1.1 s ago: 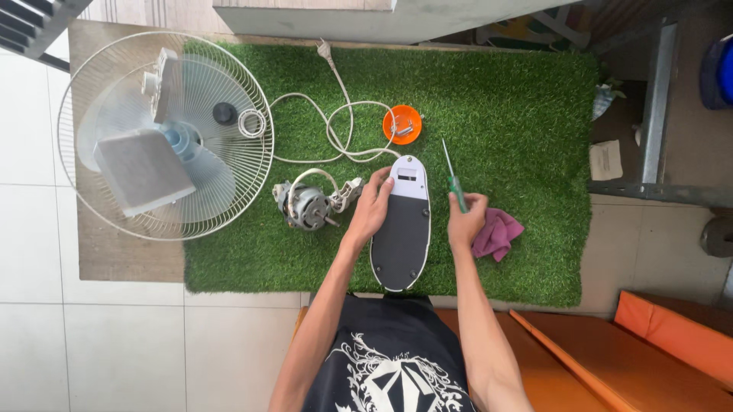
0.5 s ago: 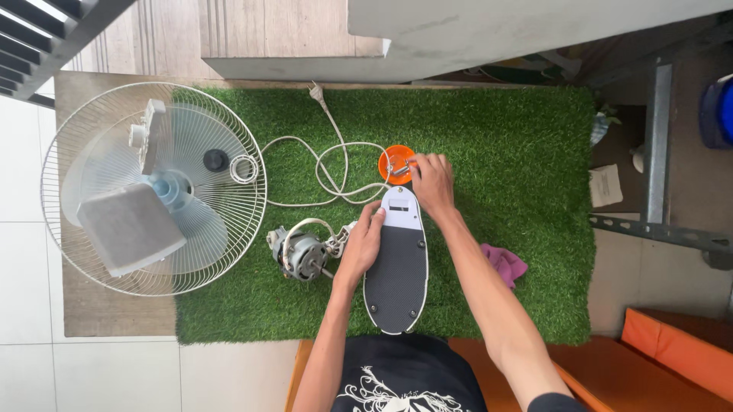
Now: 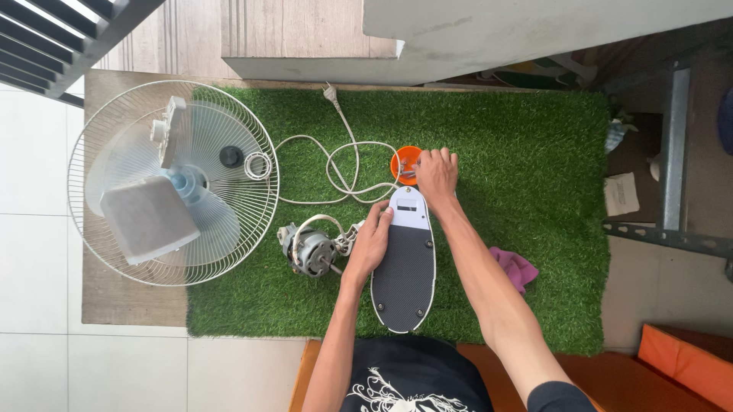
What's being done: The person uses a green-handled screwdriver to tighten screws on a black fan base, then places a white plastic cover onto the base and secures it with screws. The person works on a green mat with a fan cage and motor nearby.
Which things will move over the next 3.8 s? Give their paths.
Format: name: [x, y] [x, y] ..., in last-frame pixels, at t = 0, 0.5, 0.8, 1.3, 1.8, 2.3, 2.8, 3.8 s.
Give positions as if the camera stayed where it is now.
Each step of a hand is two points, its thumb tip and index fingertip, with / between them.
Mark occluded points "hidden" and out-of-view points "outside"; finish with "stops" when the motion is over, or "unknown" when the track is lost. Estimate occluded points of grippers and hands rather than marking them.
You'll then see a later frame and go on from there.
small metal screw: hidden hidden hidden hidden [412, 158] [431, 230] [428, 233] [435, 237]
left hand: [388, 210]/[390, 202] [390, 220]/[395, 210] [392, 224]/[396, 214] [393, 228]/[397, 218] [396, 229]/[407, 217] [403, 232]/[407, 226] [420, 241]/[408, 227] [420, 242]/[428, 235]
right hand: [414, 164]/[422, 161] [411, 172]/[416, 166] [413, 171]/[419, 163] [410, 169]/[412, 164] [414, 158]/[415, 155] [436, 234]/[432, 227] [432, 238]/[431, 234] [439, 231]/[436, 229]

